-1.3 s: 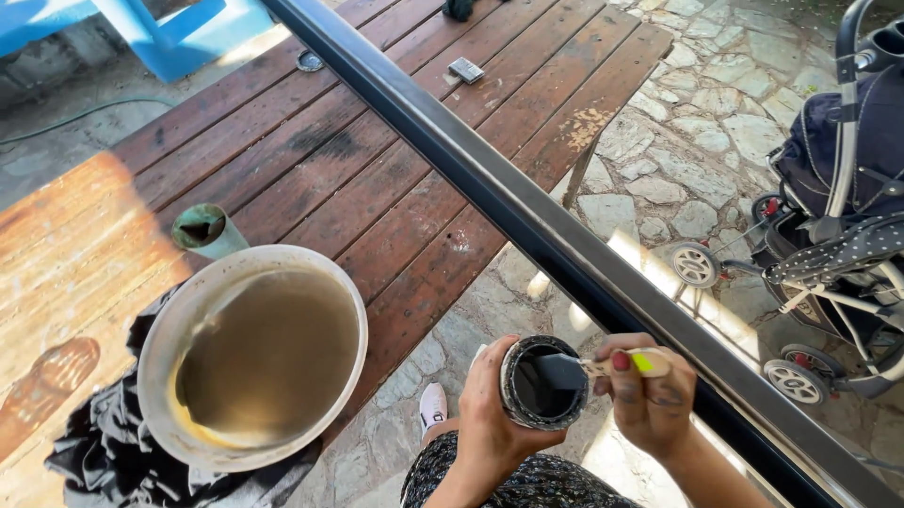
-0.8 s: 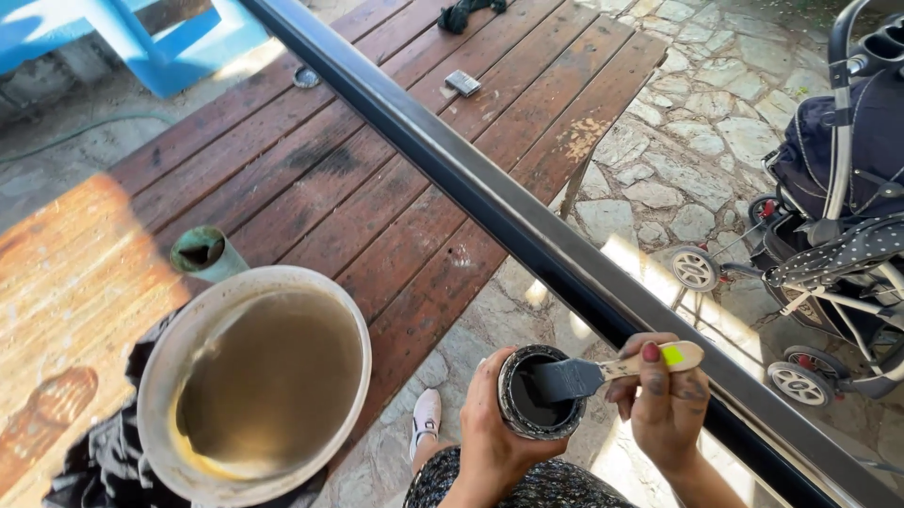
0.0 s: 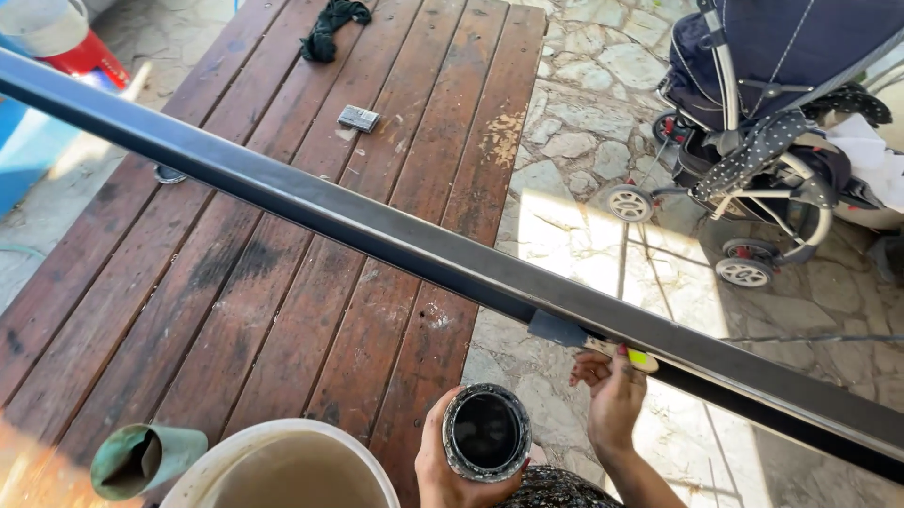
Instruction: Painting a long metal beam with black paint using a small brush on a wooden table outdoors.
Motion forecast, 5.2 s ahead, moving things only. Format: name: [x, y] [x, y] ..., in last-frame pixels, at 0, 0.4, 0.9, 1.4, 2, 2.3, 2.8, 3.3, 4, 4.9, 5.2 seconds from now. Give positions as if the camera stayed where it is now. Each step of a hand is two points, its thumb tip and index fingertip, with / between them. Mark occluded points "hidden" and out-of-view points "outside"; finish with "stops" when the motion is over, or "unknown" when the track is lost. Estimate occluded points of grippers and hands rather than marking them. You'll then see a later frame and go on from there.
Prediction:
small can of black paint: [486, 432] [468, 439] [480, 448] [476, 453] [465, 449] [470, 447] [487, 453] [489, 459] [485, 463] [481, 453] [487, 449]
small paintbrush with wooden handle: [593, 343] [570, 324] [566, 321] [565, 321] [560, 321] [630, 349] [636, 355] [648, 361] [603, 345] [611, 352] [647, 365]
left hand: [524, 459]/[457, 390] [505, 467]/[444, 395] [516, 480]/[457, 405] [518, 483]/[454, 408] [506, 468]/[445, 402] [510, 479]/[448, 403] [528, 485]/[465, 409] [533, 485]/[467, 413] [534, 479]/[462, 420] [524, 482]/[462, 406] [528, 485]/[468, 404]
right hand: [620, 354]/[594, 357] [591, 332]/[576, 329] [590, 323]/[566, 329] [588, 319]/[561, 331] [582, 322]/[557, 331] [662, 347]/[644, 345] [664, 354]/[648, 358] [676, 362]/[657, 357] [633, 344]/[613, 345] [641, 350]/[623, 353] [672, 363]/[661, 366]

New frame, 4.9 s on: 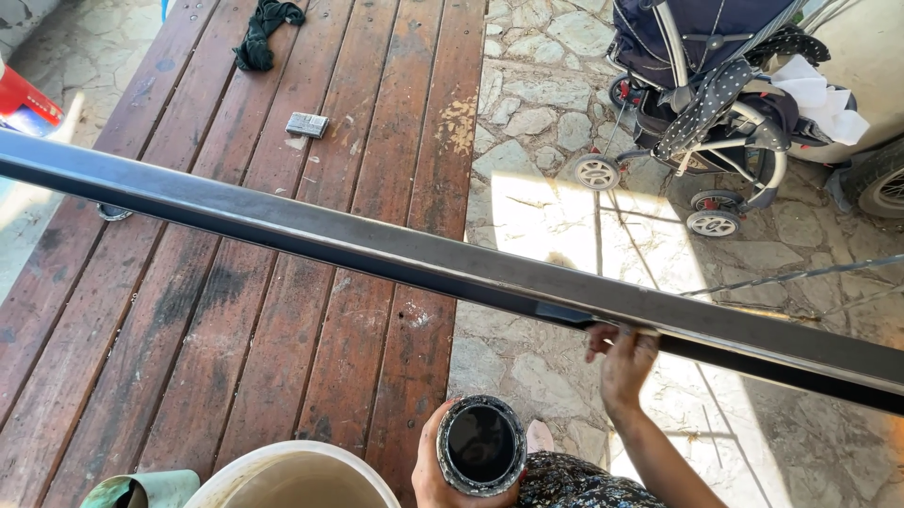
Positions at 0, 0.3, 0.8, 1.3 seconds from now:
small can of black paint: [480, 444] [486, 439] [529, 407] [410, 375]
small paintbrush with wooden handle: [596, 322] [632, 329] [682, 369] [650, 351]
left hand: [526, 465]/[455, 400] [531, 467]/[461, 398] [568, 433]/[493, 374] [442, 370]/[379, 373]
right hand: [624, 316]/[608, 321] [655, 324]/[646, 328] [718, 363]/[699, 366] [685, 332]/[667, 345]

